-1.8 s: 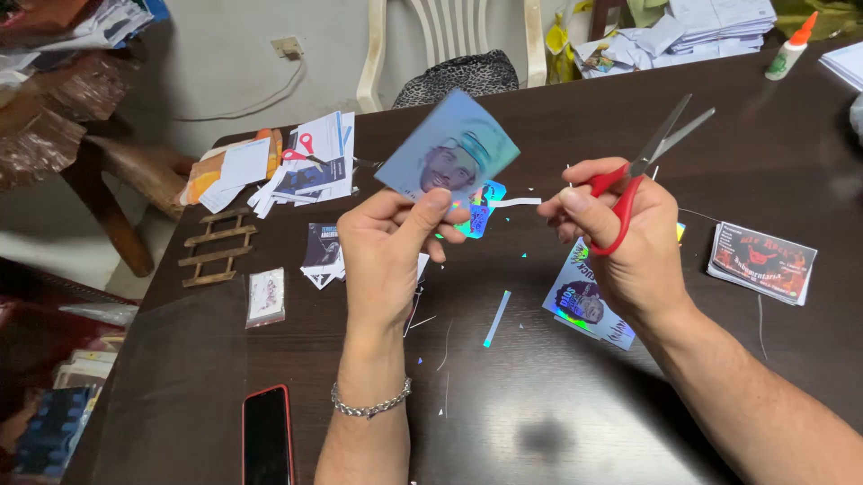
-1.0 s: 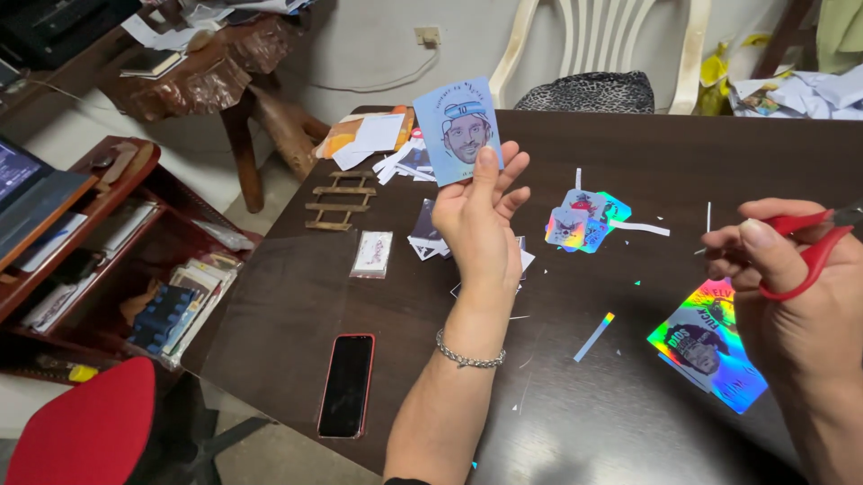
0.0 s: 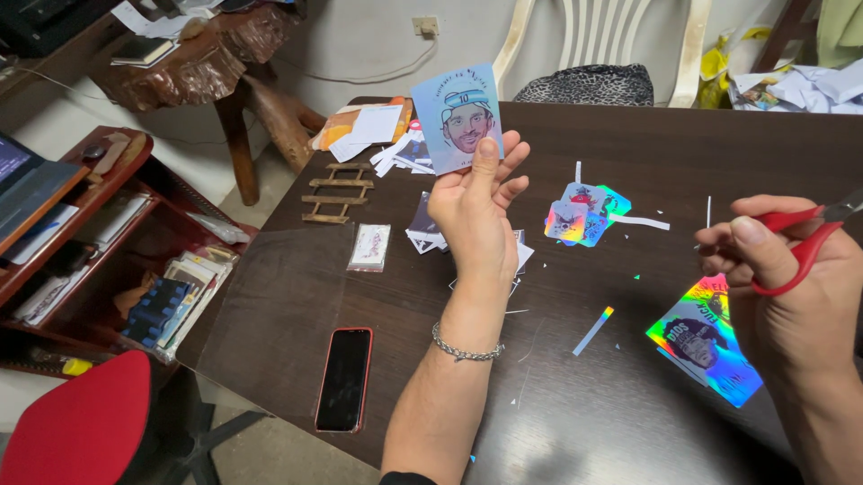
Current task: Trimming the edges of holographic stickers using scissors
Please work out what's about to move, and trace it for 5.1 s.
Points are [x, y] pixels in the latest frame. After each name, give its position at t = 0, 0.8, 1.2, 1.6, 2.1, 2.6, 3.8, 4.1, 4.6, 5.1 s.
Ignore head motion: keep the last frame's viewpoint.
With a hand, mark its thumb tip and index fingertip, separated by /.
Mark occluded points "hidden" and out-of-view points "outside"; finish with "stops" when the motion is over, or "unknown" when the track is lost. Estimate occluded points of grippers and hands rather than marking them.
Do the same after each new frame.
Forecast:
holographic face sticker: [458, 119] [480, 109] [627, 186] [660, 222] [630, 179] [643, 185] stops
red-handled scissors: [820, 222] [822, 223] outside [824, 222] [745, 228] [689, 248] stops
left hand: [488, 138]/[497, 136] [505, 137]/[508, 125] [605, 221]/[579, 240] [627, 236]/[607, 248] [664, 196]/[655, 208] [673, 203]/[665, 211] [672, 213]/[665, 213] stops
right hand: [738, 220]/[741, 206] [738, 219]/[741, 205] [767, 217]/[775, 184] [715, 234]/[742, 210] [671, 257]/[672, 229] [632, 285]/[637, 260] [642, 284]/[646, 270] stops

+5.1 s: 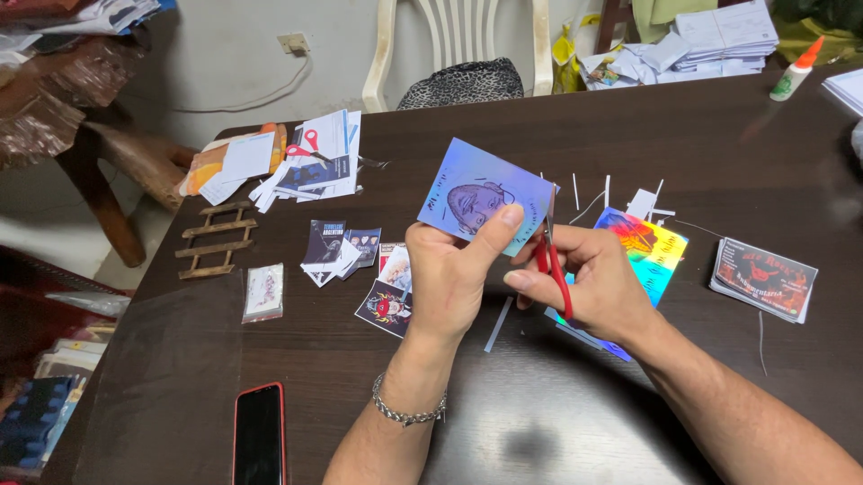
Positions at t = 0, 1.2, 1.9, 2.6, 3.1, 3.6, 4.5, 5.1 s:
holographic face sticker: [485, 197] [483, 197] [470, 200] [453, 214] [449, 225] [449, 231] [450, 247] [456, 245]
red-handled scissors: [547, 241] [546, 241] [537, 257] [520, 272] [512, 279] [506, 281] [503, 280] [506, 273]
left hand: [515, 215]/[510, 215] [517, 210]/[511, 214] [504, 223]/[498, 223] [493, 244]/[484, 241] [482, 254]/[476, 247] [475, 264]/[469, 260] [471, 279]/[466, 284] [471, 229]/[466, 238]
right hand: [511, 284]/[513, 266] [509, 283]/[509, 270] [502, 292]/[505, 292] [491, 311]/[498, 315] [483, 315]/[488, 319] [475, 316]/[485, 323] [474, 320]/[483, 325] [475, 308]/[484, 314]

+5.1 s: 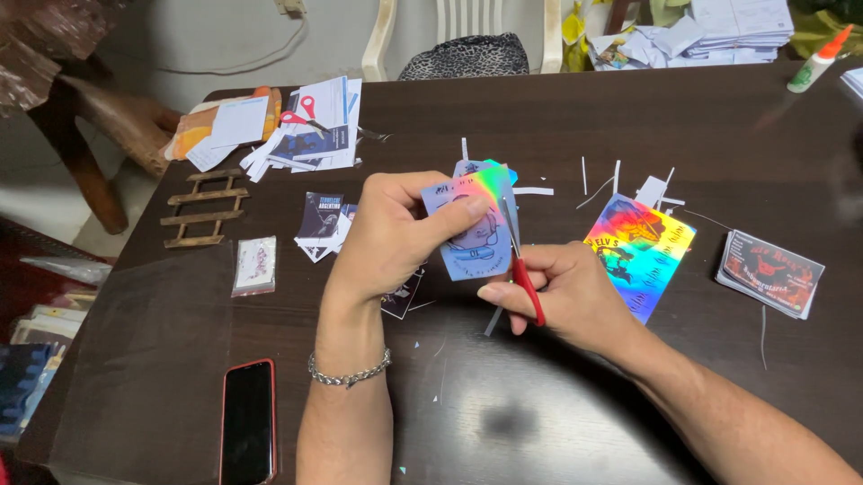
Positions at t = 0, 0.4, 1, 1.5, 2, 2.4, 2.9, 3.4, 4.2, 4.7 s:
holographic face sticker: [471, 225] [471, 239] [472, 241] [470, 250] [463, 260] [453, 269] [444, 279] [484, 288] [474, 162] [492, 170]
red-handled scissors: [518, 257] [518, 258] [519, 258] [517, 259] [514, 264] [510, 270] [511, 278] [558, 221] [560, 203] [552, 213]
left hand: [488, 208]/[482, 217] [496, 215]/[492, 222] [500, 216]/[488, 233] [483, 229]/[482, 236] [475, 244]/[471, 250] [469, 251]/[467, 257] [461, 267]/[454, 273] [501, 283]/[482, 279] [517, 161]/[513, 158] [524, 177]/[515, 172]
right hand: [484, 293]/[492, 299] [484, 302]/[494, 299] [489, 292]/[494, 294] [487, 293]/[499, 303] [488, 298]/[501, 306] [487, 304]/[498, 314] [498, 318]/[503, 323] [512, 268]/[515, 223] [520, 247]/[517, 220] [517, 250]/[518, 230]

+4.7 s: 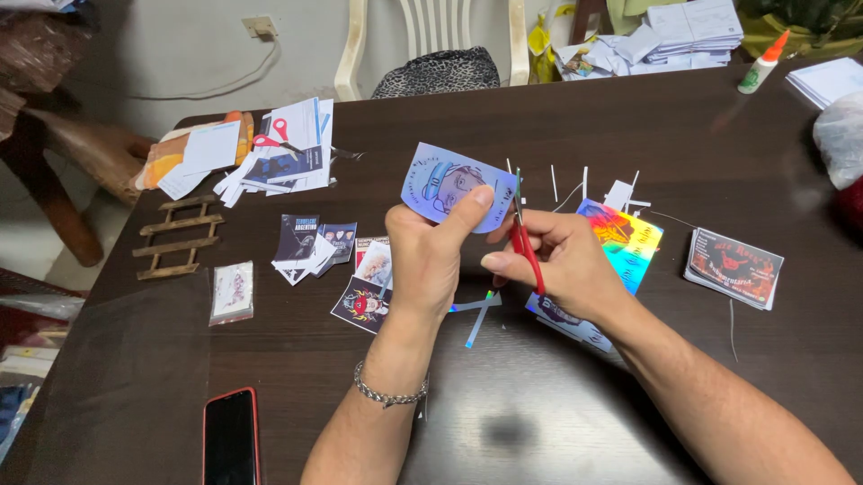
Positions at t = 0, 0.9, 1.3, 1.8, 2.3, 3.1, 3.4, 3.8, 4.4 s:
holographic face sticker: [457, 187] [442, 191] [429, 201] [427, 207] [429, 216] [437, 219] [441, 221] [439, 224] [455, 227]
red-handled scissors: [519, 225] [516, 239] [508, 249] [501, 256] [494, 261] [492, 259] [493, 256] [506, 238] [515, 221]
left hand: [488, 192]/[480, 188] [498, 202]/[484, 203] [478, 219]/[470, 217] [470, 232]/[465, 219] [462, 241]/[459, 226] [462, 251]/[464, 231] [457, 254]/[458, 237] [463, 255]/[465, 238] [467, 206]/[465, 219]
right hand: [488, 263]/[488, 243] [488, 272]/[495, 271] [487, 285]/[490, 284] [477, 290]/[482, 291] [471, 297]/[478, 300] [469, 298]/[478, 301] [466, 295]/[480, 303] [472, 278]/[487, 282] [486, 262]/[489, 241]

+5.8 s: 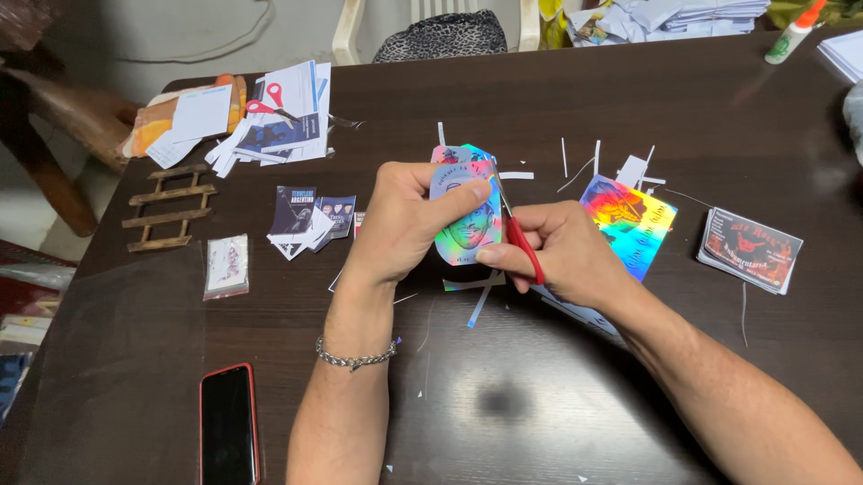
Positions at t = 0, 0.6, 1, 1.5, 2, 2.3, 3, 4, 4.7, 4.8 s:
holographic face sticker: [465, 214] [452, 227] [443, 237] [434, 248] [462, 211] [491, 184] [487, 164] [455, 132] [475, 147] [479, 149]
red-handled scissors: [511, 218] [503, 229] [501, 238] [495, 247] [538, 191] [560, 168] [564, 165] [533, 185] stops
left hand: [483, 191]/[477, 206] [473, 207]/[460, 222] [466, 224]/[451, 240] [455, 236]/[443, 248] [483, 195]/[472, 212] [401, 120]/[466, 150] [480, 175]/[472, 195] [490, 146]/[492, 164] [500, 168]/[498, 205] [506, 172]/[504, 208]
right hand: [480, 256]/[501, 265] [475, 271]/[493, 274] [478, 285]/[496, 285] [480, 295]/[496, 293] [492, 248]/[492, 202] [501, 211]/[520, 180] [508, 203]/[528, 174] [495, 217]/[495, 203] [488, 223]/[488, 210] [490, 219]/[492, 215]

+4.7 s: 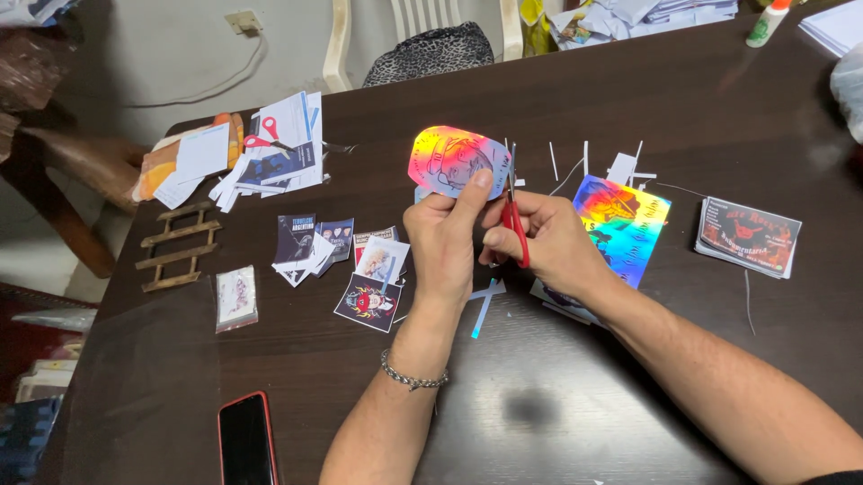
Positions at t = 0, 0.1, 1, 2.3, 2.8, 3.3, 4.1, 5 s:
holographic face sticker: [458, 163] [462, 165] [465, 174] [490, 174] [481, 195] [446, 196] [450, 208] [454, 205]
red-handled scissors: [511, 199] [514, 199] [516, 198] [586, 140] [579, 153] [532, 186] [508, 219] [510, 214]
left hand: [485, 182]/[487, 216] [490, 184]/[493, 219] [494, 190]/[504, 222] [522, 186]/[525, 201] [492, 190]/[482, 180] [477, 182]/[468, 193] [471, 196]/[463, 202] [473, 193]/[464, 199]
right hand: [478, 235]/[478, 222] [480, 232]/[482, 227] [483, 224]/[494, 236] [537, 164]/[545, 165] [515, 192]/[537, 165] [505, 236]/[502, 220] [488, 267]/[489, 253] [483, 254]/[499, 260]

